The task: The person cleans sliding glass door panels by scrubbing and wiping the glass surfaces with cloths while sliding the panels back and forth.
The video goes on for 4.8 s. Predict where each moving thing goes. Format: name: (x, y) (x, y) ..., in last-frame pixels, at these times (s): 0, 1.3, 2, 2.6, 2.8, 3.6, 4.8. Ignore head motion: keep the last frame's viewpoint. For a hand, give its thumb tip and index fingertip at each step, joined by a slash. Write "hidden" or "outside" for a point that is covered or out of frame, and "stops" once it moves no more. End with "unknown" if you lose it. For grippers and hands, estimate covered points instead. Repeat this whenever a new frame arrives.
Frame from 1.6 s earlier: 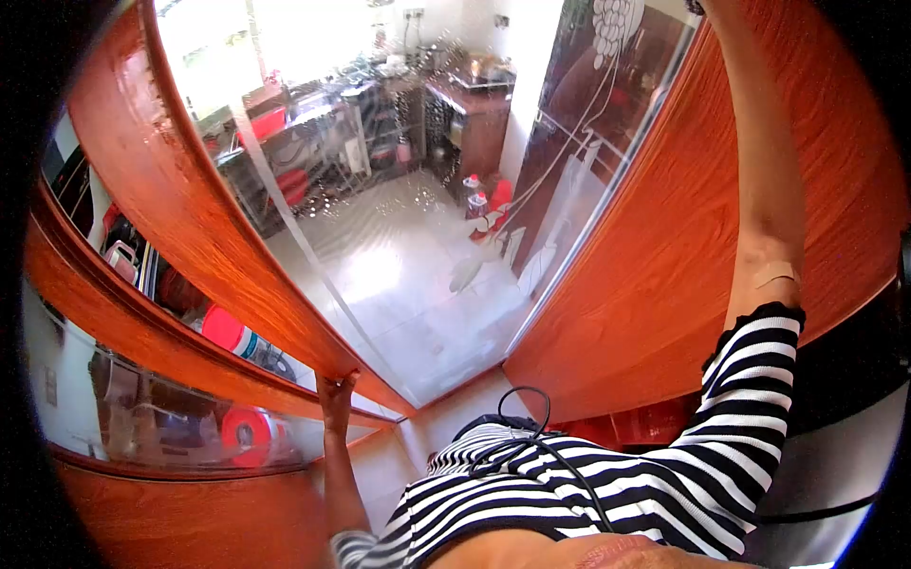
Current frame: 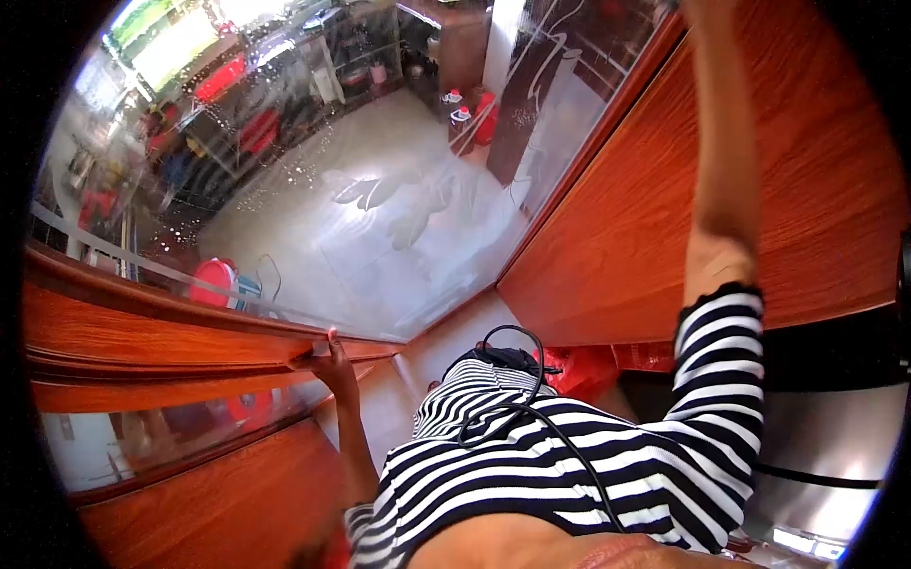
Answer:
beige cleaning cloth: hidden (548, 135) (553, 106) (357, 301) (276, 213) (363, 281) (343, 343)
gray steel wool scrubber: hidden (497, 170) (494, 166) (421, 285) hidden hidden (395, 370)
left hand: (333, 330)/(301, 335) (334, 329)/(282, 353) (336, 327)/(291, 345) (336, 328)/(291, 340) (337, 327)/(291, 338) (334, 329)/(292, 341) (341, 383)/(357, 341)

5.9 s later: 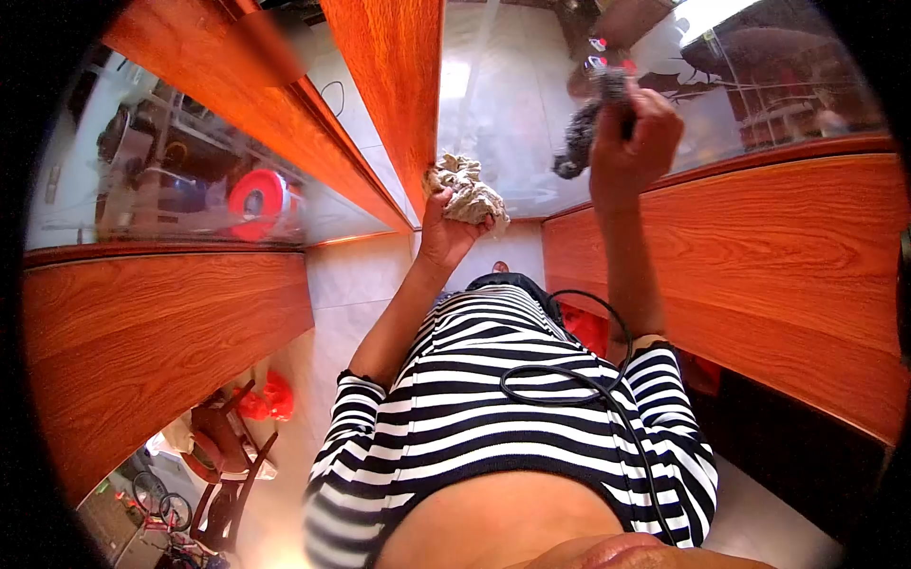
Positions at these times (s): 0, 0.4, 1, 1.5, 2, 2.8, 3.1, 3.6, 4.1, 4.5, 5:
beige cleaning cloth: (467, 191) (468, 193) (467, 193) (455, 180) (494, 75) outside (581, 106) (513, 155) (504, 157) (505, 161) (511, 164)
gray steel wool scrubber: (589, 125) (540, 145) (522, 158) (560, 122) (646, 210) (647, 244) (649, 240) (631, 174) (620, 154) (599, 158) (605, 157)
left hand: (444, 189)/(468, 175) (445, 191)/(468, 177) (446, 190)/(468, 178) (464, 203)/(458, 167) (638, 68)/(688, 39) unknown
right hand: (608, 99)/(627, 83) (557, 113)/(567, 95) (525, 140)/(524, 128) (575, 91)/(587, 84) (675, 182)/(686, 182) (672, 223)/(678, 218) (670, 223)/(674, 217) (639, 151)/(654, 141) (626, 133)/(640, 123) (607, 135)/(617, 126) (616, 131)/(624, 122)

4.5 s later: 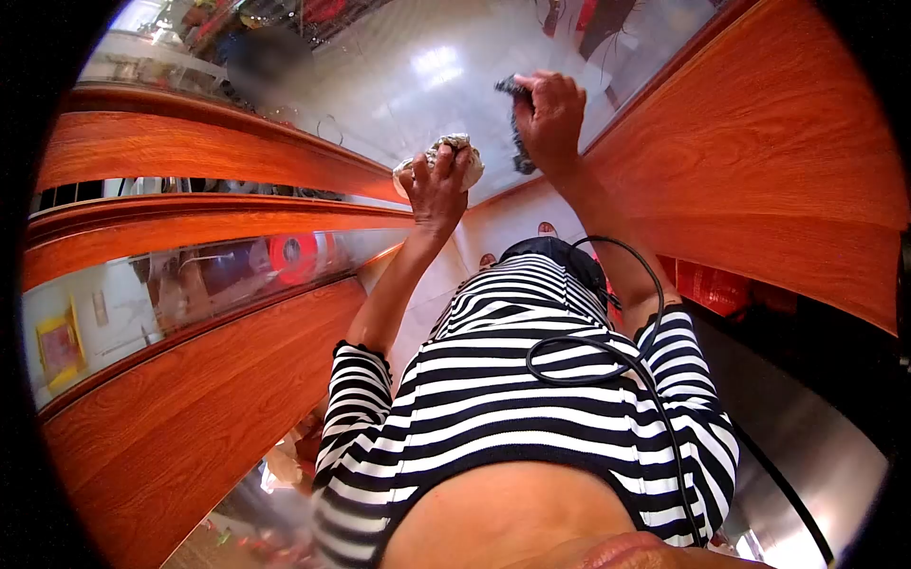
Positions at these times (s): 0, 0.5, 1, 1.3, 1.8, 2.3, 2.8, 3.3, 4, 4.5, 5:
beige cleaning cloth: (444, 161) (449, 161) (454, 156) (486, 69) (505, 120) outside (539, 103) (525, 115) (508, 131) (524, 160) (543, 194)
gray steel wool scrubber: (518, 122) (522, 119) (523, 109) (584, 152) (647, 205) (652, 198) (659, 238) (665, 217) (667, 217) (578, 174) (534, 175)
left hand: (454, 176)/(466, 151) (457, 174)/(466, 148) (467, 173)/(472, 146) (507, 79)/(509, 47) (543, 125)/(551, 117) unknown
right hand: (519, 94)/(520, 81) (524, 86)/(522, 74) (524, 77)/(523, 63) (593, 120)/(604, 112) (661, 184)/(666, 181) (666, 177)/(670, 171) (677, 215)/(681, 211) (683, 194)/(687, 190) (676, 200)/(681, 192) (576, 150)/(575, 137) (533, 136)/(524, 131)

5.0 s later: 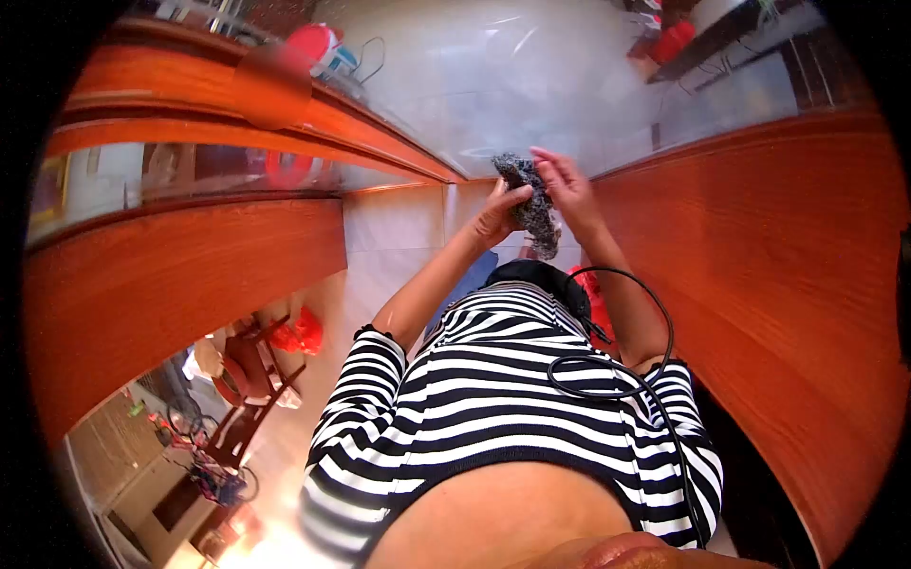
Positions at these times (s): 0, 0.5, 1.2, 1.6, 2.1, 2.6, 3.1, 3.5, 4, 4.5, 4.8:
beige cleaning cloth: (530, 220) (524, 246) (569, 229) hidden (318, 74) hidden (314, 97) hidden hidden hidden hidden
gray steel wool scrubber: (530, 199) (503, 212) (475, 275) (448, 250) (436, 247) (426, 247) (406, 243) (418, 236) (411, 260) (427, 238) (424, 255)
left hand: (531, 185)/(537, 169) (480, 194)/(511, 181) (465, 279)/(474, 248) (444, 251)/(451, 231) (432, 250)/(432, 227) (425, 251)/(419, 235) (406, 245)/(401, 231) (418, 241)/(408, 225) (407, 252)/(400, 240) (427, 242)/(420, 227) (424, 255)/(417, 241)
right hand: (545, 165)/(541, 154) (519, 226)/(520, 177) (565, 253)/(599, 226) unknown

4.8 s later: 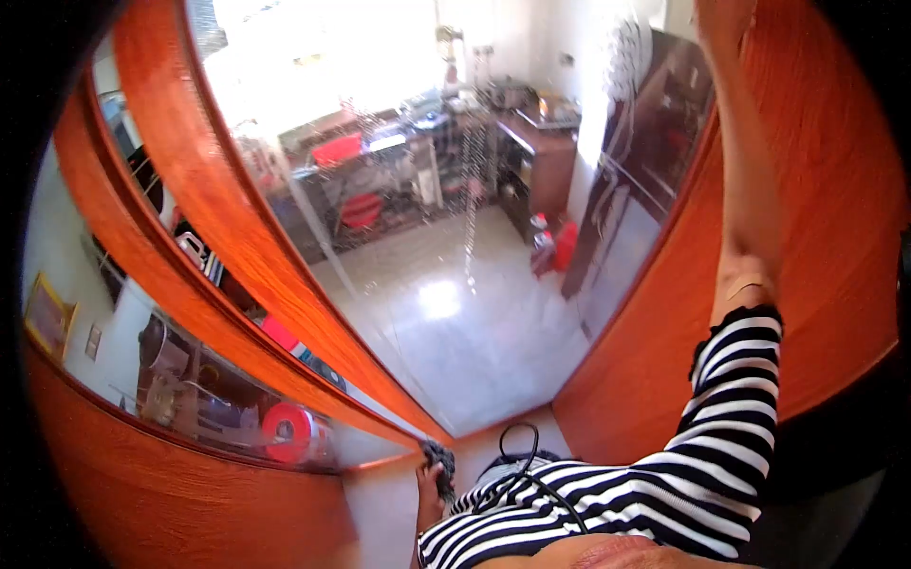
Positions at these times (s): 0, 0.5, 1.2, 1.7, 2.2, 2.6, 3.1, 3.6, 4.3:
beige cleaning cloth: (595, 191) (587, 314) (478, 265) (494, 290) (409, 336) (495, 360) (521, 253) stops
gray steel wool scrubber: (441, 468) (444, 460) (443, 462) (437, 468) (438, 471) (439, 475) (436, 454) (416, 349) (417, 351)
left hand: (441, 467)/(432, 461) (445, 458)/(435, 451) (443, 463)/(433, 459) (435, 466)/(424, 467) (438, 469)/(428, 471) (440, 473)/(429, 476) (435, 452)/(425, 453) (422, 357)/(413, 354) (416, 356)/(407, 355)

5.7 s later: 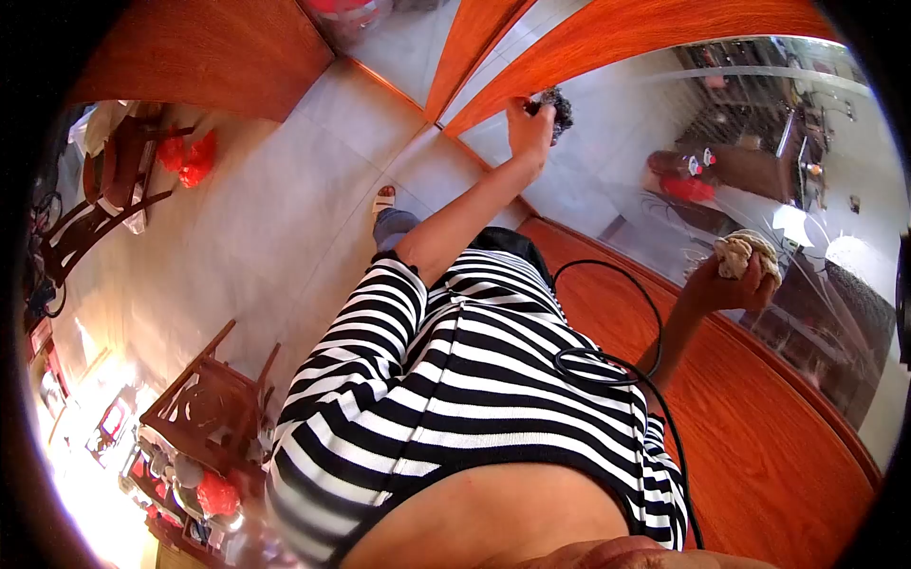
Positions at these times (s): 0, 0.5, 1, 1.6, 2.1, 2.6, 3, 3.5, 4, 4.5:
beige cleaning cloth: (746, 257) (747, 258) (745, 257) (746, 256) (744, 259) (744, 256) (742, 258) (738, 251) (606, 122) (524, 138)
gray steel wool scrubber: (551, 114) (621, 98) (634, 96) (537, 123) (529, 123) (554, 116) (514, 127) (566, 117) (459, 138) (358, 194)
left hand: (549, 107)/(533, 101) (610, 81)/(599, 74) (622, 80)/(608, 74) (524, 114)/(521, 111) (513, 114)/(512, 113) (538, 104)/(533, 101) (497, 115)/(499, 119) (558, 103)/(550, 100) (448, 124)/(446, 132) (347, 186)/(349, 190)
right hand: (724, 241)/(757, 255) (726, 239)/(757, 253) (724, 238)/(757, 255) (726, 239)/(757, 256) (726, 239)/(757, 257) (724, 237)/(752, 254) (723, 239)/(754, 253) (716, 232)/(749, 243) (591, 122)/(579, 100) (498, 139)/(495, 126)

